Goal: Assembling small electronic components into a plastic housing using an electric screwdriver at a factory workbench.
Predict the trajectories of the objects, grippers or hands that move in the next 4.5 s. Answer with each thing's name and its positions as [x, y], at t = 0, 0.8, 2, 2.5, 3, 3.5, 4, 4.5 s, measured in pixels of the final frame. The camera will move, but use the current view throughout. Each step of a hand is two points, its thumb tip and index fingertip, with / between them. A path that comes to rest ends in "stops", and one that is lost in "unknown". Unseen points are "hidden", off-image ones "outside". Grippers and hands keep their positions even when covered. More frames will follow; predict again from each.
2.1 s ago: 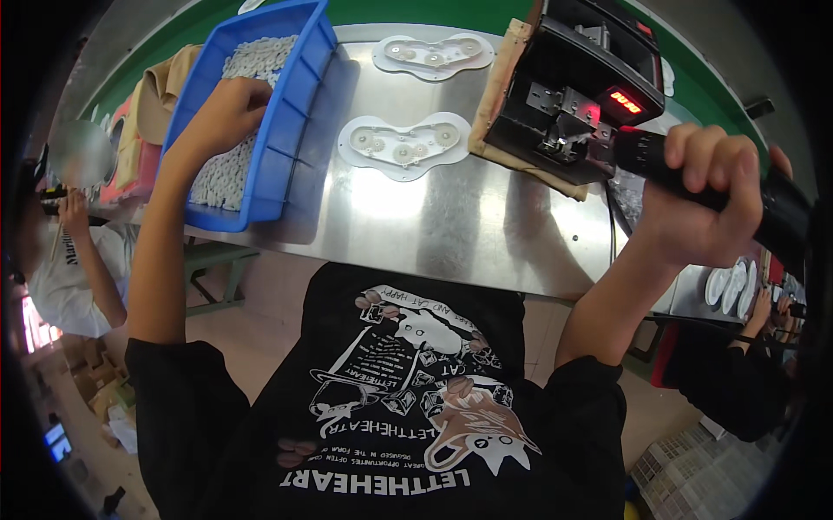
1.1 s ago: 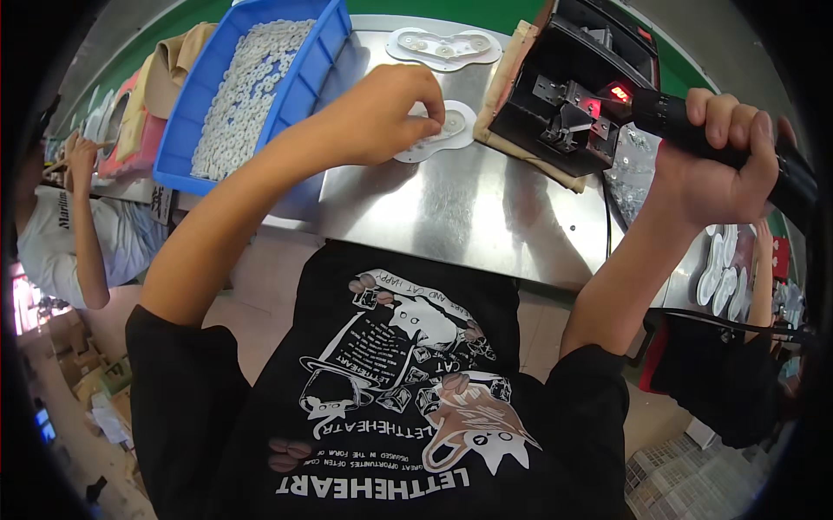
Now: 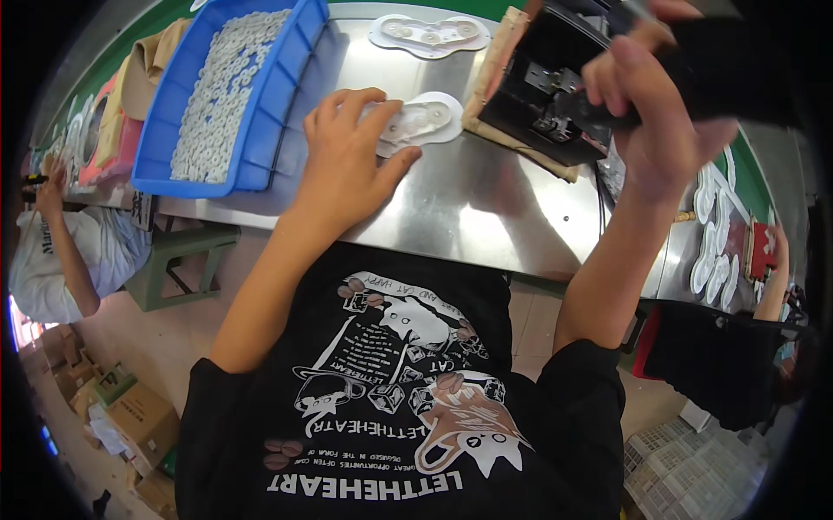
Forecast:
black electric screwdriver: [696, 75] [542, 77] [698, 73] [717, 95] [596, 84] [547, 87] [684, 88] [692, 82]
white plastic gear housing: [401, 123] [409, 159] hidden [419, 151] [415, 156] [409, 155] [413, 163] [433, 167]
left hand: [408, 154]/[395, 113] [424, 184]/[415, 139] unknown
right hand: [622, 33]/outside [475, 74]/[502, 1] [670, 19]/outside [635, 63]/[669, 25] [504, 72]/[537, 3] [462, 87]/[495, 34] [529, 63]/[547, 35] [613, 51]/[663, 22]

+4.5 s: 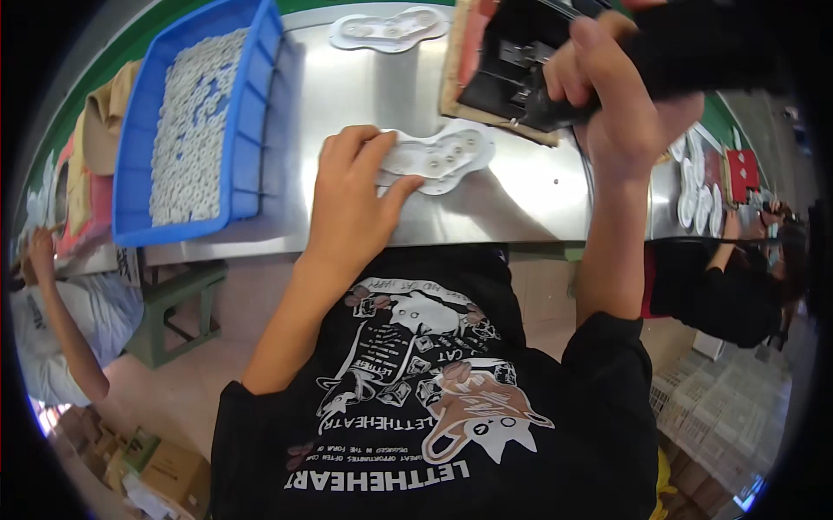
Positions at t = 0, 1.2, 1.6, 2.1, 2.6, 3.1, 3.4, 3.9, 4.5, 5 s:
black electric screwdriver: [677, 55] [532, 91] [517, 97] [517, 93] [683, 138] [603, 115] [632, 112] [658, 174] [645, 280] [626, 227]
white plastic gear housing: [427, 157] [374, 173] [373, 176] [381, 186] outside outside stops
white plastic gear housing: outside outside outside outside outside outside outside [399, 89] [383, 84] [383, 84]
white plastic gear housing: hidden hidden hidden hidden hidden [642, 6] [642, 6] hidden hidden outside
left hand: [416, 182]/[396, 139] [420, 186]/[398, 141] [421, 188]/[399, 142] [425, 186]/[406, 154] outside [248, 7]/outside outside [381, 110]/[383, 79] outside outside
right hand: [607, 33]/[643, 0] [437, 79]/[465, 13] [451, 73]/outside [427, 133]/[405, 55] [629, 102]/[681, 63] [558, 72]/[601, 48] [586, 68]/[624, 42] [646, 152]/[675, 118] [636, 248]/[664, 235] [610, 213]/[630, 189]

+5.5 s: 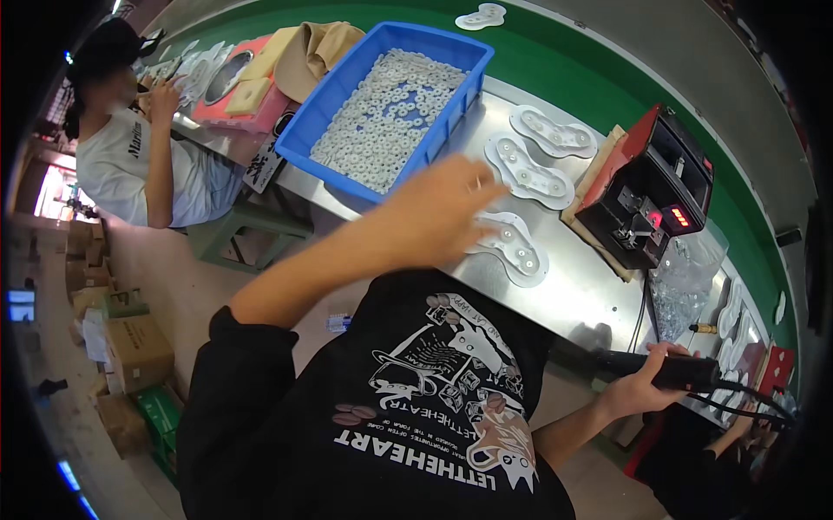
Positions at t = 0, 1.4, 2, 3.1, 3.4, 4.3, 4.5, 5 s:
black electric screwdriver: [664, 370] [658, 382] [658, 382] [658, 382] [658, 382] [718, 228] [680, 253] [617, 212]
white plastic gear housing: [502, 243] [497, 236] [492, 229] [495, 241] [509, 239] [532, 245] [536, 243] [529, 240]
left hand: [484, 219]/[497, 190] [482, 244]/[488, 231] [472, 230]/[477, 221] [472, 243]/[483, 223] [480, 241]/[485, 221] [507, 253]/[513, 217] [511, 256]/[516, 218] [515, 255]/[515, 218]
right hand: [665, 343]/[693, 353] [507, 224]/[515, 219] [502, 218]/[515, 206] [499, 219]/[509, 211] [632, 475]/[659, 488] [711, 197]/[731, 177] [674, 222]/[700, 184] [589, 185]/[617, 150]

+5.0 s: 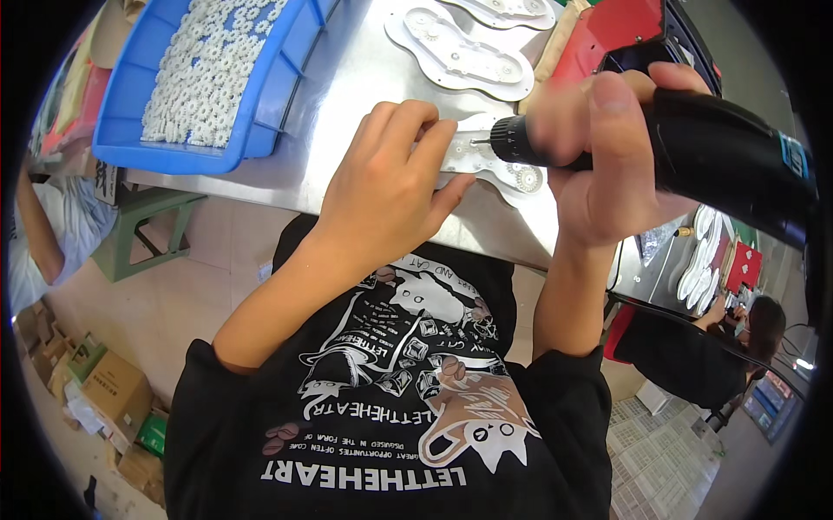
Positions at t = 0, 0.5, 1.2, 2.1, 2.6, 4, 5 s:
black electric screwdriver: [664, 149] [645, 139] [787, 243] [708, 157] [805, 237] [651, 138] [710, 305]
white plastic gear housing: [479, 156] [480, 153] [478, 158] [485, 154] [491, 157] [471, 156] outside
left hand: [461, 178]/[454, 126] [463, 183]/[456, 130] [454, 181]/[439, 140] [461, 173]/[442, 129] [449, 176]/[436, 132] [464, 180]/[443, 143] outside
right hand: [616, 93]/[663, 46] [623, 100]/[665, 44] [737, 145]/[783, 141] [612, 77]/[673, 44] unknown

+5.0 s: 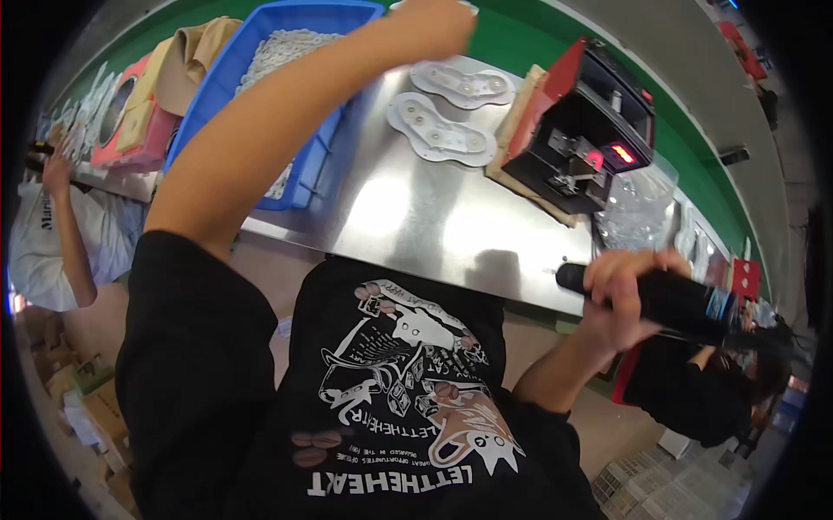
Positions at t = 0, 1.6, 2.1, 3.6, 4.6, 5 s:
black electric screwdriver: [657, 296] [608, 286] [608, 286] [717, 232] [688, 189] [584, 187]
white plastic gear housing: [440, 131] [440, 131] [432, 211] [454, 203] [456, 200] [463, 200]
white plastic gear housing: [449, 10] hidden hidden outside stops
left hand: [454, 47]/[446, 35] [425, 190]/[429, 176] [424, 216]/[433, 212] [464, 230]/[461, 184] [465, 228]/[461, 182] [470, 227]/[459, 175]
right hand: [629, 288]/[671, 250] [453, 207]/[463, 194] [452, 224]/[459, 216] [755, 198]/[762, 179] [685, 147]/[694, 128] [606, 166]/[609, 117]

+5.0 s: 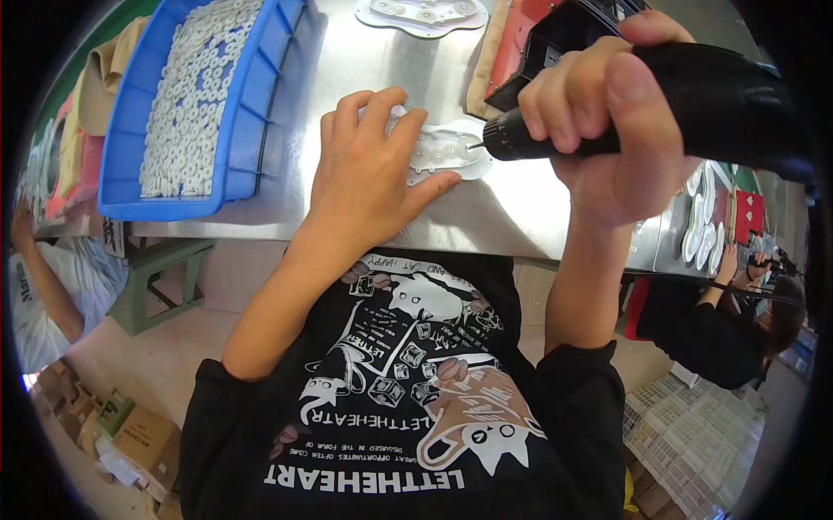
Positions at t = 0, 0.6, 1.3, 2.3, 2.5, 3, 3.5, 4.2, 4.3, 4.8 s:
black electric screwdriver: [657, 104] [598, 69] [776, 120] [567, 67] [546, 77] [580, 85] [710, 244] [659, 183] [652, 180] [671, 173]
white plastic gear housing: [429, 147] [423, 145] [425, 143] [423, 142] [420, 143] [422, 141] [445, 158] [437, 155] [436, 157] [433, 148]
left hand: [444, 177]/[418, 118] [437, 175]/[411, 113] [421, 174]/[398, 115] [429, 171]/[405, 110] [431, 169]/[409, 112] [435, 169]/[426, 118] [435, 179]/[443, 129] [448, 185]/[439, 156] stops
right hand: [636, 74]/[623, 3] [512, 87]/[527, 47] unknown

